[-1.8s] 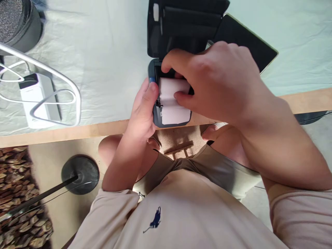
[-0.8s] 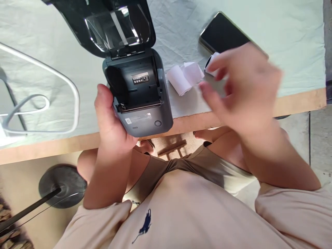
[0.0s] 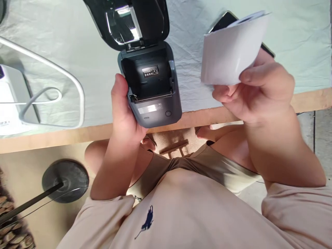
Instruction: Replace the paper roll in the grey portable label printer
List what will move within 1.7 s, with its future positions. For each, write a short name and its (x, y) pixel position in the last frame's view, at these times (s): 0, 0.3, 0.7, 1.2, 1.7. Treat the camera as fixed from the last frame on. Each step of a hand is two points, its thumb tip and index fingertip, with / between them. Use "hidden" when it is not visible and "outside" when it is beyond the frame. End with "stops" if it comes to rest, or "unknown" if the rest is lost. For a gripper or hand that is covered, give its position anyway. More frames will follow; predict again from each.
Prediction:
white paper roll with narrow core: (232, 52) (226, 59) (212, 59) (218, 78) (211, 75)
left hand: (117, 68)/(145, 58) (118, 67)/(142, 51) (120, 68)/(152, 61) (120, 69)/(158, 66) (119, 68)/(157, 68)
right hand: (230, 79)/(227, 55) (232, 63)/(219, 56) (220, 65)/(219, 40) (205, 92)/(207, 62) (213, 71)/(205, 61)

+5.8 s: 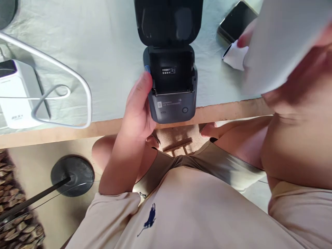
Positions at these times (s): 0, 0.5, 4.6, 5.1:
grey portable label printer: (170, 83) (171, 79) hidden (183, 90)
white paper roll with wide black core: (235, 55) (235, 55) hidden (184, 96)
white paper roll with narrow core: (283, 45) (224, 74) hidden (231, 57)
left hand: (147, 68)/(168, 66) (145, 64)/(173, 55) unknown
right hand: (270, 23)/(251, 3) (208, 86)/(216, 69) unknown

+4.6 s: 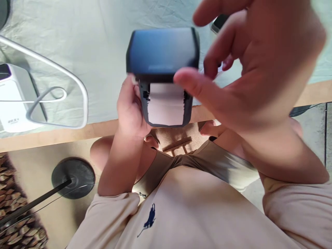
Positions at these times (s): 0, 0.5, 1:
grey portable label printer: hidden (176, 89) (166, 83)
white paper roll with wide black core: hidden (179, 95) (299, 4)

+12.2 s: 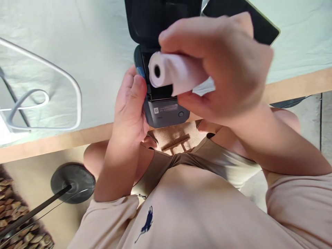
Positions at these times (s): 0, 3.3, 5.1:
grey portable label printer: (163, 93) (164, 87) (153, 90)
white paper roll with narrow core: (175, 71) (263, 16) (212, 48)
left hand: (139, 67)/(157, 62) (141, 75)/(152, 67) (131, 76)/(135, 58)
right hand: (165, 78)/(160, 53) (259, 31)/(259, 7) unknown

